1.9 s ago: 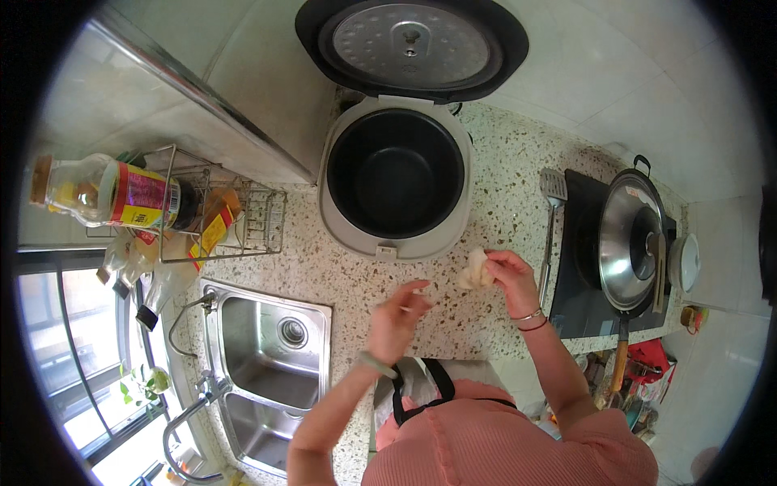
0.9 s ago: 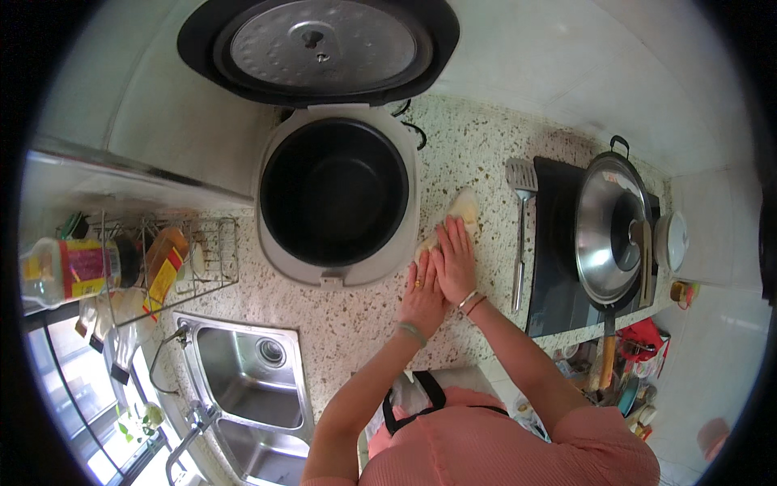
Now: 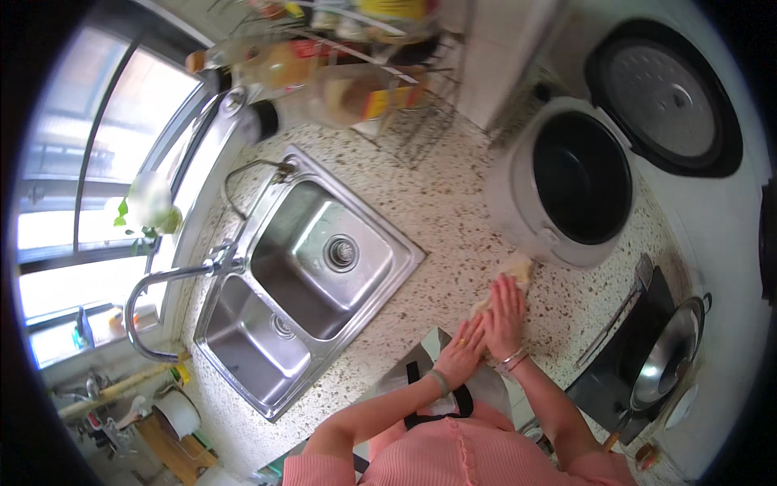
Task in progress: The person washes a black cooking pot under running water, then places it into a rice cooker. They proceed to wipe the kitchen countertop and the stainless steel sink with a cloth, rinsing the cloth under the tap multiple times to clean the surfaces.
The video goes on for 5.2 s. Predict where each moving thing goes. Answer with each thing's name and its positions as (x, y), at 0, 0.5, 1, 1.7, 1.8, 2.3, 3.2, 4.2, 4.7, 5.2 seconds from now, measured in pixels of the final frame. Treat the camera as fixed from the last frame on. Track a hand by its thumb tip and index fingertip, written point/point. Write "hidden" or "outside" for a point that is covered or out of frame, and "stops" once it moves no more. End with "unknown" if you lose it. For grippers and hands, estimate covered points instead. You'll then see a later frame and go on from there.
pale yellow cleaning cloth: (511, 277) (366, 175) (446, 239) (259, 363) (297, 352) (266, 406) (270, 398) (255, 405) (260, 419) (260, 419)
tan loofah sponge: hidden hidden (312, 331) (312, 331) (312, 331) (312, 331) (286, 313) (255, 350) (234, 344) (74, 355)
left hand: (487, 358)/(490, 323) (454, 267)/(433, 240) (443, 325)/(451, 310) (292, 392)/(289, 383) (322, 384)/(319, 373) (285, 412)/(275, 404) (286, 408)/(276, 400) (263, 413)/(253, 406) (221, 369)/(217, 360) (125, 384)/(122, 361)
right hand: (487, 307)/(497, 280) (374, 215)/(363, 190) (449, 276)/(435, 248) (286, 375)/(272, 367) (319, 365)/(309, 356) (272, 405)/(273, 399) (288, 310)/(286, 301) (252, 337)/(252, 336) (236, 338)/(235, 332) (88, 343)/(76, 353)

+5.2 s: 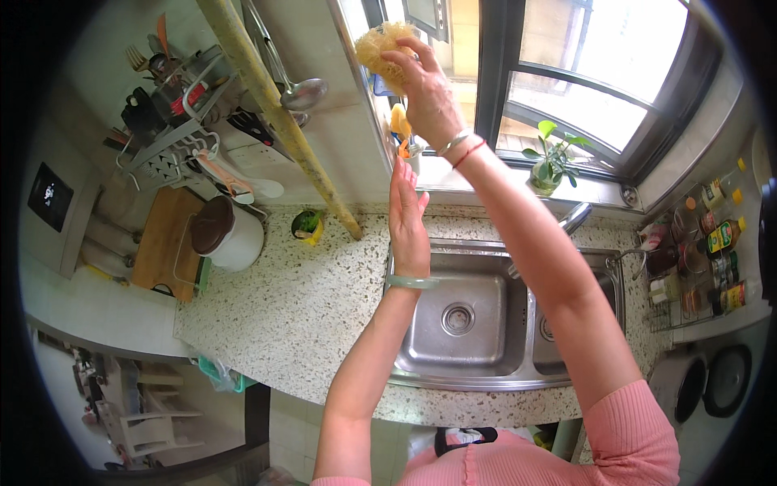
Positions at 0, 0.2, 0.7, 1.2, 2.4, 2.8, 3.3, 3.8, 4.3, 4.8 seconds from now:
tan loofah sponge: (385, 51) (380, 72) (398, 77) hidden hidden hidden hidden hidden hidden hidden
round metal sink strainer: (458, 320) (458, 320) (458, 320) (458, 320) (460, 314) (422, 311) (231, 364) (218, 369) (228, 374) (225, 372)
clear plastic bin liner: (222, 375) (222, 375) (222, 375) (222, 375) (222, 375) (222, 375) (222, 375) (223, 367) (223, 364) (220, 360)
left hand: (405, 182)/(403, 160) (401, 197)/(408, 180) (411, 215)/(418, 206) (438, 337)/(433, 332) (439, 326)/(450, 327) (399, 301)/(427, 291) (215, 359)/(227, 347) (209, 367)/(211, 362) (235, 377)/(225, 369) (235, 378)/(224, 369)
right hand: (414, 87)/(392, 58) (414, 88)/(386, 79) (432, 144)/(423, 119) (466, 332)/(463, 330) (470, 321)/(470, 321) (435, 327)/(432, 324) (245, 367)/(241, 360) (231, 367)/(232, 356) stops

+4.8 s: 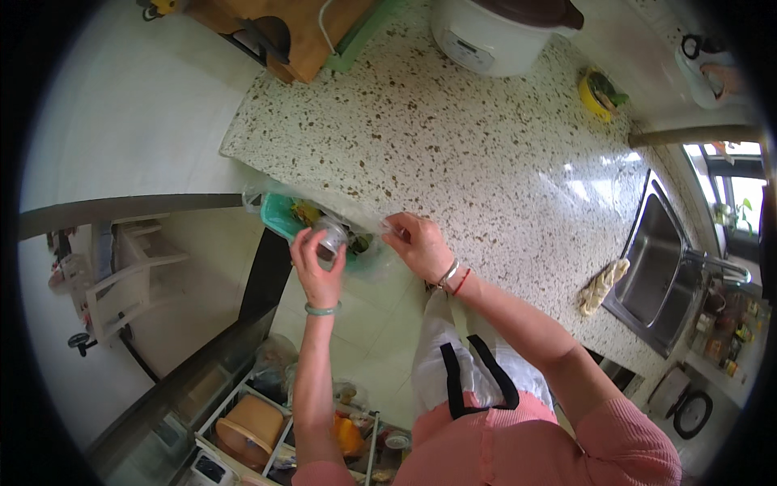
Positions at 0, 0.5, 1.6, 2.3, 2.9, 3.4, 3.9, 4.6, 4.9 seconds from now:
round metal sink strainer: (329, 237) (316, 243) (599, 251) (639, 272) (602, 254) (600, 252) (616, 254) stops
clear plastic bin liner: (345, 219) (340, 223) (320, 243) stops
left hand: (346, 251)/(331, 233) (306, 257)/(298, 237) (600, 222)/(598, 215) (644, 250)/(641, 252) (619, 258)/(606, 254) (624, 268)/(614, 264) (622, 279)/(617, 275) (605, 267)/(605, 265) (527, 250)/(522, 250)
right hand: (386, 239)/(389, 226) (381, 242)/(384, 225) (618, 253)/(613, 247) (651, 276)/(647, 278) (609, 258)/(610, 261) (609, 255)/(610, 257) (626, 253)/(619, 250) (619, 284)/(623, 260) (588, 279)/(592, 273)

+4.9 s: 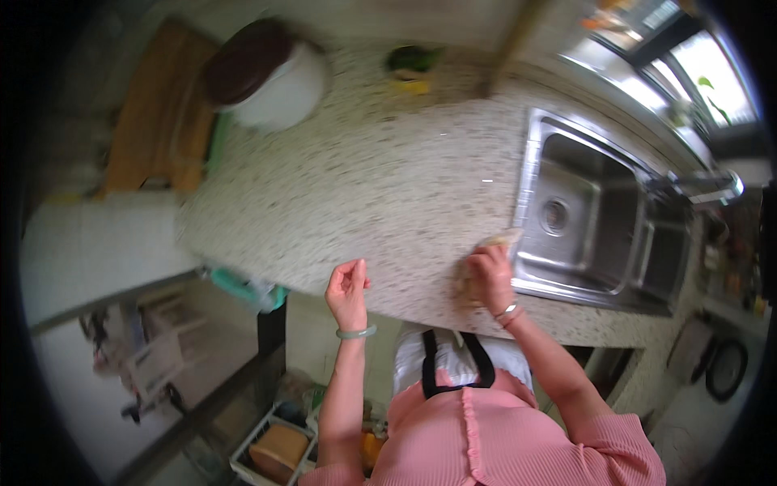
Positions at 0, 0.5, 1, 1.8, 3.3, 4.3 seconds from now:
pale yellow cleaning cloth: (481, 265) (311, 245) (344, 231) (290, 240) (244, 144) (371, 239)
left hand: (358, 263)/(358, 263) (232, 298)/(222, 292) (340, 246)/(333, 242) (256, 288)/(258, 281) (274, 168)/(250, 153) (393, 278)/(367, 261)
right hand: (474, 267)/(471, 260) (336, 238)/(340, 235) (378, 224)/(376, 227) (350, 241)/(345, 230) (260, 159)/(253, 142) (381, 273)/(365, 252)

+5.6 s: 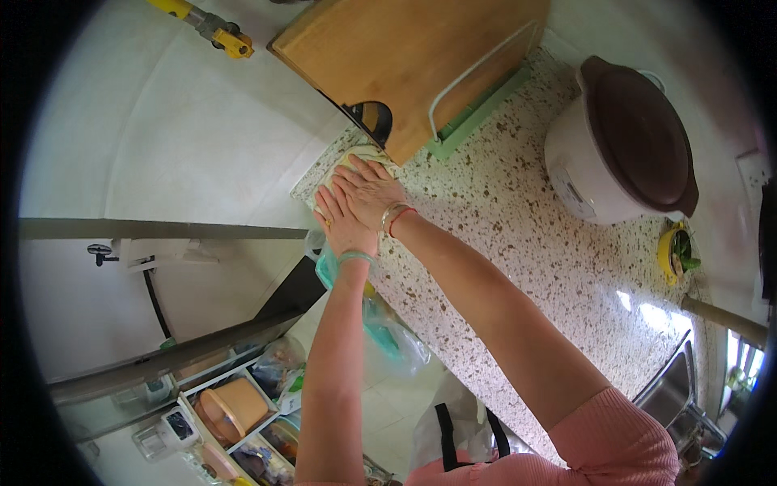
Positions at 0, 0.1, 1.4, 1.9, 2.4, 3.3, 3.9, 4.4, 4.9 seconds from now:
pale yellow cleaning cloth: (359, 166) (363, 166) (576, 383) (627, 253) (639, 202) (587, 385) (651, 309) (666, 275) (623, 363)
left hand: (371, 205)/(335, 183) (372, 206)/(335, 183) (550, 412)/(558, 390) (608, 289)/(614, 249) (629, 247)/(624, 203) (551, 415)/(563, 392) (631, 340)/(645, 310) (644, 312)/(657, 282) (591, 397)/(606, 371)
right hand: (346, 194)/(339, 175) (347, 195)/(341, 176) (558, 414)/(570, 392) (609, 272)/(618, 244) (624, 208)/(633, 187) (568, 411)/(584, 390) (641, 317)/(651, 296) (657, 285)/(670, 266) (607, 378)/(624, 359)

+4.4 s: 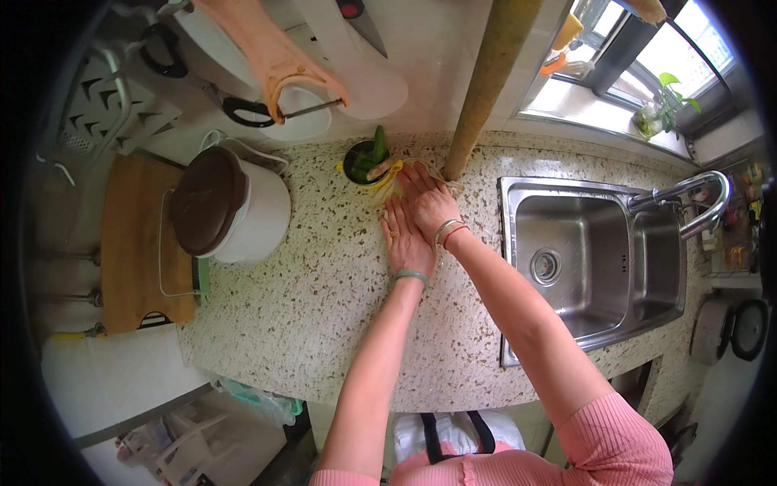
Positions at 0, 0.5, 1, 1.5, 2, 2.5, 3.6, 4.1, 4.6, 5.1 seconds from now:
pale yellow cleaning cloth: (406, 183) (456, 280) (479, 264) (485, 175) (476, 210) (446, 326) (586, 347) (644, 330) (670, 302) (638, 314)
left hand: (425, 227)/(401, 199) (465, 330)/(447, 302) (485, 315)/(470, 282) (487, 212)/(470, 183) (469, 269)/(456, 237) (446, 384)/(427, 364) (581, 397)/(583, 366) (633, 370)/(642, 344) (663, 328)/(671, 313) (627, 344)/(637, 325)
right hand: (408, 199)/(404, 172) (454, 305)/(453, 276) (477, 285)/(478, 255) (474, 185)/(474, 159) (460, 238)/(462, 209) (434, 364)/(427, 338) (589, 372)/(588, 356) (643, 344)/(646, 335) (676, 311)/(677, 307) (639, 322)/(642, 318)

